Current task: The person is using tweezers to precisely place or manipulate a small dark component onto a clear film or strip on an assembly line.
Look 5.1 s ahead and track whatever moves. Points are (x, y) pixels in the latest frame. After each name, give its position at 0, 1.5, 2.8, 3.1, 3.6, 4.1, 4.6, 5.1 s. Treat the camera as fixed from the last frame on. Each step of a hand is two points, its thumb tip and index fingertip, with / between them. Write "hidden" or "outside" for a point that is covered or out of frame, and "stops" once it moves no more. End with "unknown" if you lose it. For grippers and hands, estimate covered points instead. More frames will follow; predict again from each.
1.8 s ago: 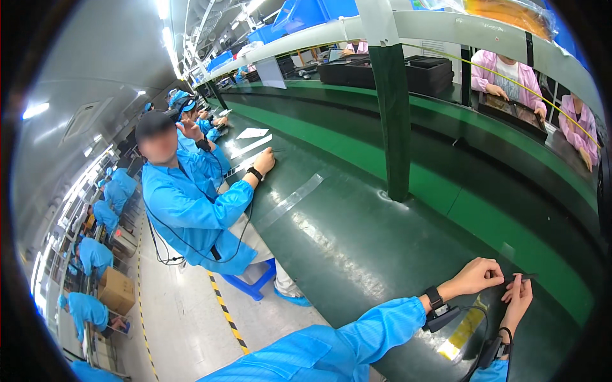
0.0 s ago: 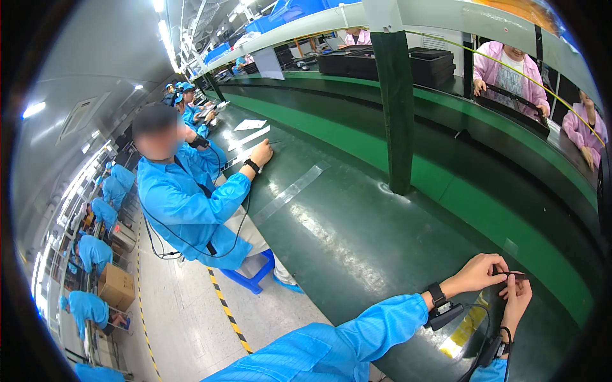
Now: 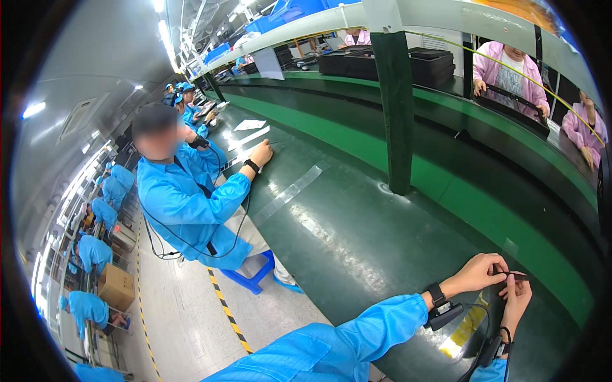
left hand: (504, 278)/(503, 271) (495, 266)/(499, 254) (492, 269)/(496, 260) (493, 269)/(498, 264) (495, 268)/(499, 265) (497, 271)/(501, 267) (496, 269)/(501, 263) (496, 274)/(501, 264)

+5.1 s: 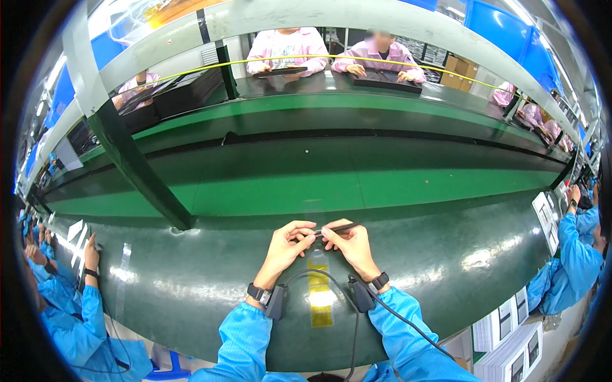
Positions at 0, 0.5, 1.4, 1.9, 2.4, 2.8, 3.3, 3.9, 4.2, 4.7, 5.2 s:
black tweezers: (333, 229) (349, 234) (349, 234) (347, 235) (346, 235) (349, 235) (348, 234) (351, 232) (353, 232) (348, 231) (344, 232)
left hand: (315, 238)/(315, 226) (328, 239)/(328, 226) (326, 236)/(326, 223) (328, 240)/(327, 225) (331, 243)/(328, 231) (331, 243)/(328, 231) (328, 238)/(325, 227) (328, 237)/(325, 224) (328, 237)/(324, 227) (328, 237)/(326, 227) (321, 241)/(318, 229)
right hand: (325, 232)/(327, 228) (339, 228)/(341, 226) (337, 227)/(336, 228) (338, 227)/(338, 233) (340, 228)/(343, 225) (342, 228)/(344, 220) (341, 227)/(341, 222) (342, 225)/(341, 220) (344, 226)/(343, 221) (340, 225)/(340, 219) (334, 232)/(334, 231)

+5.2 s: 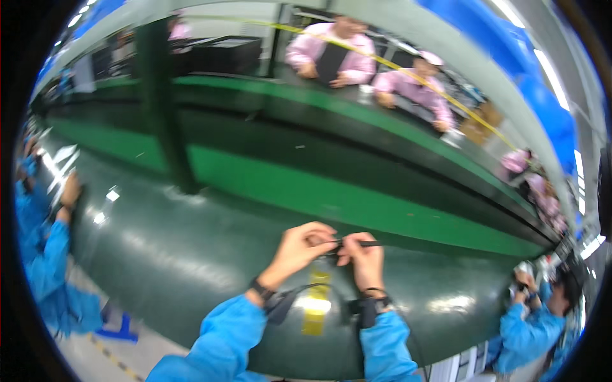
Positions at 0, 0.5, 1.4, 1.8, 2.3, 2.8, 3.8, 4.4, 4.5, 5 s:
black tweezers: (358, 244) (370, 241) (360, 238) (357, 233) (359, 230) (347, 232) (348, 225) (342, 229) (335, 231) (336, 230)
left hand: (334, 245)/(333, 233) (353, 244)/(352, 233) (342, 237)/(340, 226) (338, 234)/(338, 223) (329, 221)/(338, 216) (340, 237)/(342, 222) (338, 231)/(334, 217) (330, 241)/(329, 224) (330, 243)/(330, 229) (330, 234)/(330, 231)
right hand: (349, 240)/(347, 239) (370, 233)/(367, 235) (364, 227)/(362, 239) (358, 223)/(358, 236) (360, 220)/(356, 237) (349, 226)/(348, 242) (359, 218)/(352, 233) (348, 223)/(338, 241) (341, 224)/(333, 242) (342, 222)/(332, 242)

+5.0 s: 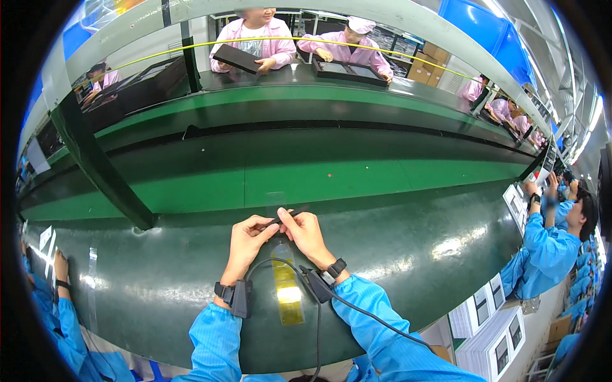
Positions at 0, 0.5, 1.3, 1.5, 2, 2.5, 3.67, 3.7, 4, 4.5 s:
black tweezers: (280, 219) (290, 212) (294, 210) (293, 211) (291, 212) (290, 213) (291, 212) (291, 212) (292, 213) (278, 212)
left hand: (275, 225)/(276, 221) (263, 218)/(263, 218) (260, 216)/(260, 214) (268, 218)/(269, 214) (270, 221)/(269, 218) (268, 220)/(268, 217) stops
right hand: (282, 209)/(283, 231) (294, 200)/(289, 225) (302, 198)/(291, 223) (299, 199)/(291, 224) (298, 199)/(290, 224) (297, 199)/(289, 225) (296, 200)/(289, 226) (296, 200)/(288, 226) (297, 201)/(290, 226) (279, 207)/(277, 218)

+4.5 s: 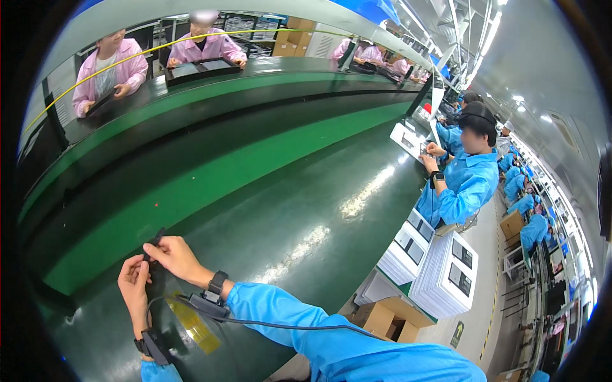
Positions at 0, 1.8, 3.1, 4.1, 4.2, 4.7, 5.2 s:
black tweezers: (151, 248) (207, 218) (202, 229) (191, 233) (187, 234) (190, 235) hidden
left hand: (145, 263)/(143, 256) (158, 243)/(164, 244) unknown
right hand: (148, 244)/(153, 254) (206, 203)/(216, 218) (196, 221)/(208, 234) (181, 233)/(188, 250) stops

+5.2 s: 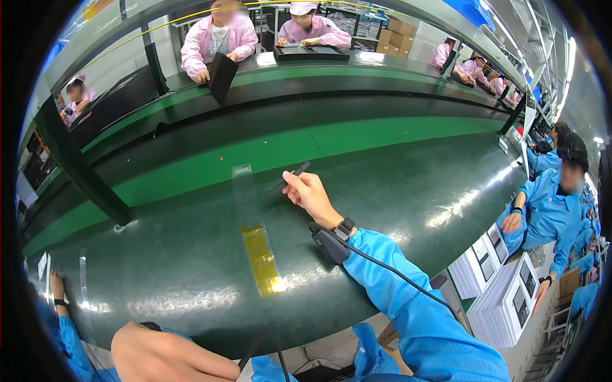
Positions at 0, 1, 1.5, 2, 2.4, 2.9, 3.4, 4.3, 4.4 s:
left hand: outside outside outside outside outside (278, 216)/(316, 244) outside/(310, 377) outside outside

